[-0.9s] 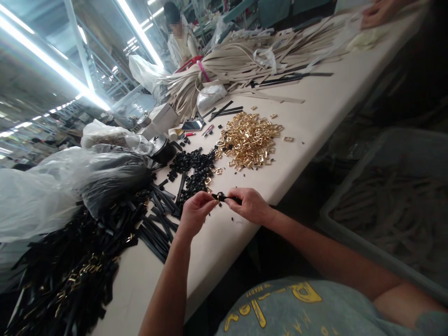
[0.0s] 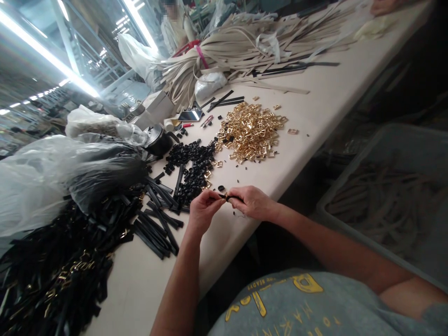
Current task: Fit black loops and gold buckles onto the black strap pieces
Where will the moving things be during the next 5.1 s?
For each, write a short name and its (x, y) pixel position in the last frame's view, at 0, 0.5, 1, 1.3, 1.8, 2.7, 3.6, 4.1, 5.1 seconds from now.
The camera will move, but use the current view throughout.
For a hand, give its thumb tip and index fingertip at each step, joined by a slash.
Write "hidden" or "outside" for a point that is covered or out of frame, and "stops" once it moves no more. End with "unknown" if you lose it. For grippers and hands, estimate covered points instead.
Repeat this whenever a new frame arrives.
black strap piece: (232, 198) (230, 196) (230, 195) (231, 199) (232, 194) (235, 191) (215, 168) (217, 159) (218, 169)
gold buckle: (226, 197) (226, 196) (227, 195) (226, 200) (228, 194) (226, 195) (218, 190) hidden hidden
left hand: (225, 200)/(219, 201) (226, 198)/(218, 195) (222, 196)/(218, 196) (225, 201)/(218, 201) (223, 196)/(220, 195) (226, 199)/(225, 196) (221, 192)/(221, 190) (188, 185)/(189, 186) (218, 190)/(222, 186)
right hand: (230, 200)/(229, 205) (230, 200)/(228, 205) (228, 198)/(228, 203) (228, 204)/(231, 208) (229, 196)/(232, 203) (229, 193)/(236, 196) (217, 189)/(212, 187) (226, 180)/(228, 183) (226, 181)/(229, 185)

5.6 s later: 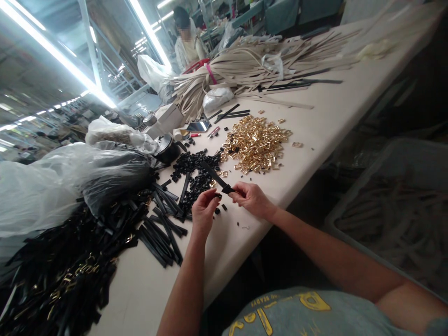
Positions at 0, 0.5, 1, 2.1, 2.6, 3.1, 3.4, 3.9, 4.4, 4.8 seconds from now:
black strap piece: (220, 180) (220, 183) (217, 183) (213, 189) (216, 189) (214, 192) (214, 190) (213, 190) (214, 187) (217, 189)
small black loop: (218, 196) (223, 193) (223, 194) (222, 197) (227, 196) (228, 199) (226, 197) (225, 197) (228, 195) (229, 196)
left hand: (219, 197)/(216, 191) (220, 197)/(218, 194) (219, 197)/(218, 194) (219, 197)/(220, 194) (223, 200)/(224, 194) (225, 204)/(226, 197) (223, 201)/(223, 196) (222, 200)/(224, 195) (224, 200)/(226, 195) (226, 201)/(229, 196)

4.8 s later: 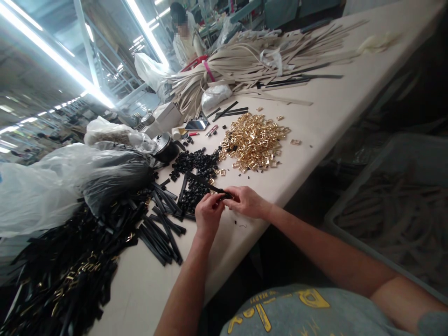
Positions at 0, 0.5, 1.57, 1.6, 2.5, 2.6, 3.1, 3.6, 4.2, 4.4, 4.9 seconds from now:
black strap piece: (215, 189) (208, 199) (207, 197) (206, 198) hidden hidden hidden hidden hidden hidden hidden
black strap piece: hidden hidden hidden hidden hidden hidden hidden (197, 181) (240, 198) (240, 198) (248, 193)
left hand: (223, 200)/(226, 195) (230, 208)/(226, 197) (222, 197)/(225, 193) (223, 197)/(226, 193) (82, 267)/(91, 267) (87, 264)/(95, 264) (164, 204)/(158, 199) (179, 199)/(176, 193) (214, 195)/(216, 186) (224, 202)/(225, 196) (218, 204)/(220, 211)
right hand: (226, 201)/(223, 200) (228, 203)/(229, 207) (231, 198)/(231, 203) (231, 198)/(231, 203) (221, 198)/(223, 197) (222, 198)/(223, 197) (224, 196)/(224, 197) (218, 207)/(211, 198) (226, 202)/(225, 201) (228, 201)/(228, 202) (234, 195)/(234, 195)

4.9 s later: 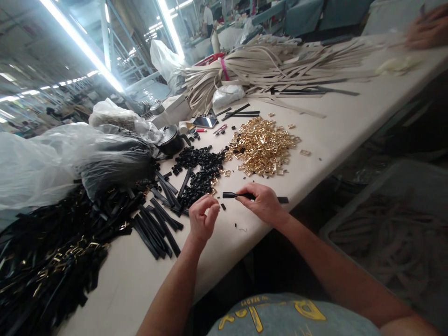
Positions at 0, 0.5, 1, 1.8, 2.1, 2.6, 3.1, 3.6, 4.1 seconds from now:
black strap piece: (253, 197) (259, 205) (262, 202) (262, 199) (255, 199) (255, 201) (256, 201) (254, 202) (249, 199)
small black loop: hidden hidden (209, 190) (218, 192) (221, 195) (224, 195) (228, 197) (231, 199) hidden
left hand: (222, 204)/(222, 211) (232, 202)/(230, 210) (207, 192)/(210, 190) (214, 189)/(213, 192) (219, 192)/(217, 193) (221, 194)/(218, 193) (226, 198)/(223, 195) (235, 204)/(233, 203) (214, 193)/(218, 189)
right hand: (237, 197)/(237, 198) (233, 206)/(231, 204) (235, 203)/(234, 204) (235, 196)/(235, 197) (231, 198)/(230, 199) (230, 201)/(229, 202) (232, 199)/(231, 200) (230, 203)/(229, 199) (234, 199)/(238, 203)

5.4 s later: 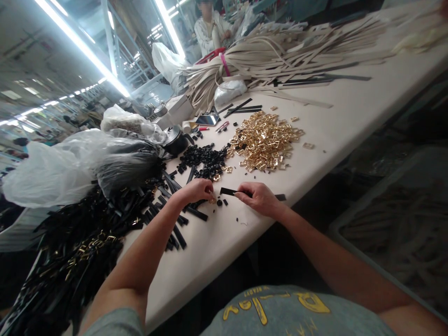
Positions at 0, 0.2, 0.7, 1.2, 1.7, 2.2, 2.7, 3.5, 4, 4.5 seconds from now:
black strap piece: (251, 194) (250, 194) (250, 194) (239, 210) (239, 212) (237, 198) (237, 202) (233, 198) (231, 194) (229, 194)
gold buckle: hidden hidden (208, 193) (215, 189) (221, 191) (225, 194) (229, 200) (228, 198) (228, 194) (226, 194)
left hand: (210, 197)/(212, 194) (211, 198)/(211, 196) (204, 194)/(210, 188) (213, 192)/(215, 185) (216, 196)/(216, 193) (224, 198)/(221, 188) (226, 202)/(221, 199) (224, 202)/(220, 198) (223, 198)/(219, 194) (223, 197)/(220, 196)
right hand: (236, 194)/(239, 198) (235, 194)/(239, 198) (236, 193)/(238, 197) (225, 196)/(229, 206) (227, 196)/(227, 201) (229, 198)/(226, 200) (234, 203)/(233, 208) (233, 199)/(233, 202) (231, 194)/(233, 196) (233, 196)/(230, 196)

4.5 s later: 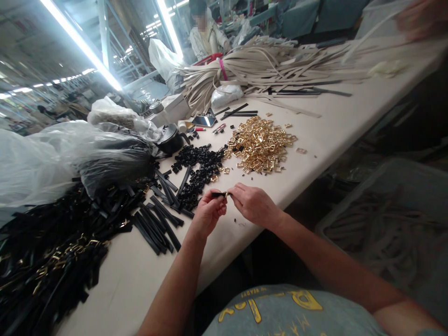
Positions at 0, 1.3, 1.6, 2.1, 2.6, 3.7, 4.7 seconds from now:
left hand: (224, 197)/(219, 196) (223, 196)/(220, 198) (229, 202)/(223, 197) (229, 200)/(227, 195) (225, 200)/(223, 193) (221, 196)/(220, 195) (229, 199)/(228, 196)
right hand: (233, 196)/(229, 197) (236, 198)/(236, 200) (236, 197)/(236, 201) (235, 199)/(234, 204) (237, 199)/(236, 203) (233, 197)/(232, 200) (231, 201)/(233, 205)

